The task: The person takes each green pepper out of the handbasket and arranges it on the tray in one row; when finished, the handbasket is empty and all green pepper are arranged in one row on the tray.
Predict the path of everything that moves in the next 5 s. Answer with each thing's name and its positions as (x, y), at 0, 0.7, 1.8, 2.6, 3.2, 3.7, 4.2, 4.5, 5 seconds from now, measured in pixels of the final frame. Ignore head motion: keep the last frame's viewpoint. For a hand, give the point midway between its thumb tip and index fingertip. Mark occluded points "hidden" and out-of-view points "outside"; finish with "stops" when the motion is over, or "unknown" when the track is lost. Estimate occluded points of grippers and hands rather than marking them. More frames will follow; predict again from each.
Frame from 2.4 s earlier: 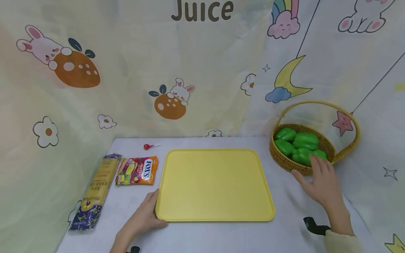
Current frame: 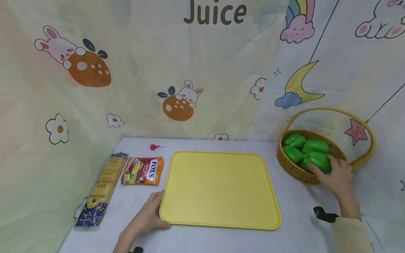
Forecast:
green bell pepper: (317, 162) (318, 161) (308, 157) (302, 156) (281, 157) (246, 171) (234, 174) (233, 174) (223, 173)
right hand: (324, 161) (323, 157) (307, 155) (302, 150) (280, 157) (243, 171) (231, 175) (231, 174) (222, 175)

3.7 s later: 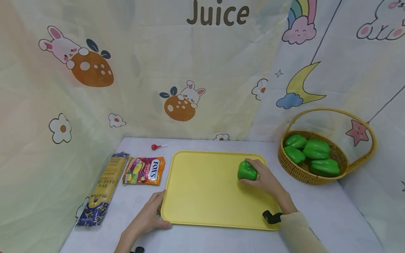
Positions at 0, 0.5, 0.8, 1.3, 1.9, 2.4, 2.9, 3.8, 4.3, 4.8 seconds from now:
green bell pepper: (247, 171) (235, 175) (234, 174) (225, 173) (206, 171) (192, 169) (181, 169) (173, 173) stops
right hand: (245, 171) (232, 175) (233, 174) (223, 175) (206, 172) (192, 169) (181, 170) (172, 173) stops

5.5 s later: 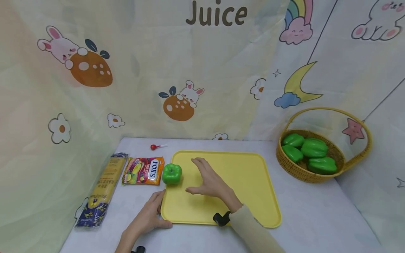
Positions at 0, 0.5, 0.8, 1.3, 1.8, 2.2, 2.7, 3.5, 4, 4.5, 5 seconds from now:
green bell pepper: (314, 148) (314, 148) (314, 148) (314, 148) (314, 148) (314, 146) (311, 147) (312, 146) (315, 145) (316, 141) (296, 141)
right hand: (190, 175) (220, 169) (250, 163) (301, 160) (316, 153) (317, 149) (317, 147) (317, 147) (321, 147) (322, 143) (303, 145)

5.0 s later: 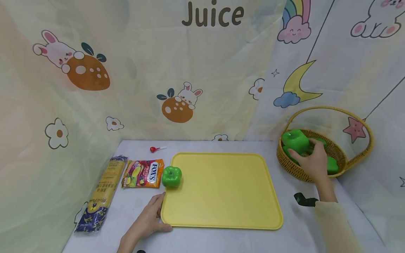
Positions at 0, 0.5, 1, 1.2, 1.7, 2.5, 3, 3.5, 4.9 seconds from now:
green bell pepper: (296, 141) (268, 150) (253, 154) (250, 154) (243, 155) (228, 159) (216, 167) (209, 173) (192, 175)
right hand: (303, 145) (274, 155) (258, 160) (255, 160) (247, 160) (232, 164) (221, 171) (215, 176) (198, 177)

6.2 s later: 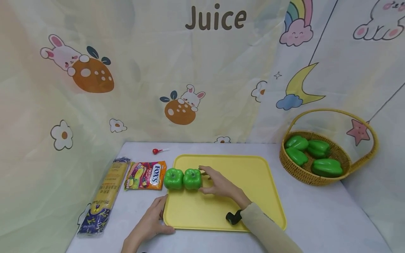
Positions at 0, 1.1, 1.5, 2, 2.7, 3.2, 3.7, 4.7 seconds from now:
right hand: (200, 179) (232, 161) (252, 157) (265, 154) (291, 149) (304, 150) (301, 153) (299, 154)

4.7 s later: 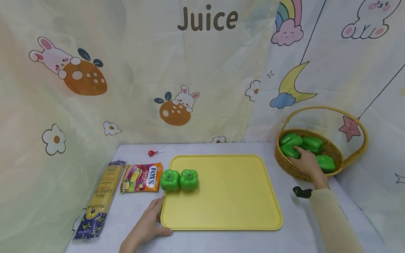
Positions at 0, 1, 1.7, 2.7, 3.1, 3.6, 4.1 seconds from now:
green bell pepper: (290, 152) (292, 145) (276, 147) (243, 164) (236, 169) (227, 175) (222, 175)
right hand: (294, 152) (296, 143) (278, 144) (240, 162) (233, 169) (224, 175) (220, 176)

